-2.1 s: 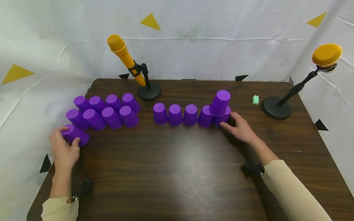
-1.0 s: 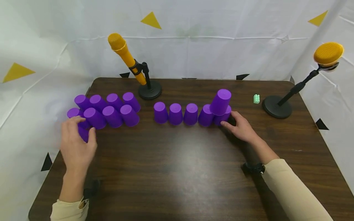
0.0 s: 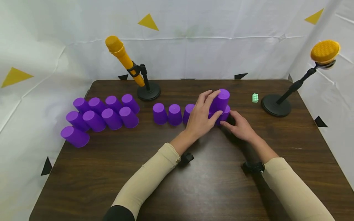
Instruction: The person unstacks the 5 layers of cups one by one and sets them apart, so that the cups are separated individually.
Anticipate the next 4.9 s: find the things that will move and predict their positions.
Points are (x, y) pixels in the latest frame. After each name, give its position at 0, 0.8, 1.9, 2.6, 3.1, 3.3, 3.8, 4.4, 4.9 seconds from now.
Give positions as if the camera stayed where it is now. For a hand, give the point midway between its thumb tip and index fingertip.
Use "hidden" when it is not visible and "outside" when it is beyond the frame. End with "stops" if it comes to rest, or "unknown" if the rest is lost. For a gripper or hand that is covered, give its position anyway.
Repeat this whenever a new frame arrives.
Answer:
purple plastic cup: (220, 102) (212, 105) (95, 135) (94, 135) (90, 135) stops
purple plastic cup: (160, 114) (160, 114) (160, 114) (160, 114) (160, 114) (160, 114) (160, 113) (160, 113) (137, 126)
left hand: (220, 102) (214, 106) (98, 132) (97, 133) (100, 124) (126, 120) (161, 113) (163, 112) (140, 125)

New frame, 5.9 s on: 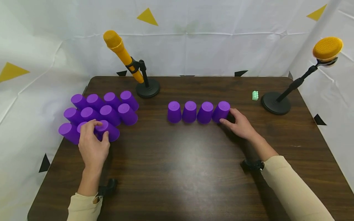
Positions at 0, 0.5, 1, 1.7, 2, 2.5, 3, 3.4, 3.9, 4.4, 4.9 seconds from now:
purple plastic cup: (174, 112) (174, 112) (174, 112) (171, 116) (148, 121) (125, 128) stops
left hand: (109, 128) (141, 117) (177, 110) (172, 113) (151, 120) (130, 127) (128, 128) (126, 127) (149, 119) (190, 111) (193, 109)

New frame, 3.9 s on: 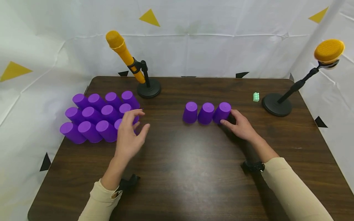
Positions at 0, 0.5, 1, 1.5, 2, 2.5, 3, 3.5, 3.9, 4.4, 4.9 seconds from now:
purple plastic cup: (190, 112) (191, 112) (191, 112) (165, 104) (147, 108) (146, 111) stops
purple plastic cup: (206, 113) (206, 113) (206, 113) (206, 113) (206, 113) (206, 113) (206, 113) (206, 114) (207, 113) (185, 120) (147, 126)
left hand: (150, 119) (191, 112) (194, 110) (169, 102) (151, 105) (148, 109) (157, 103) (205, 114) (209, 112) (187, 118) (150, 125)

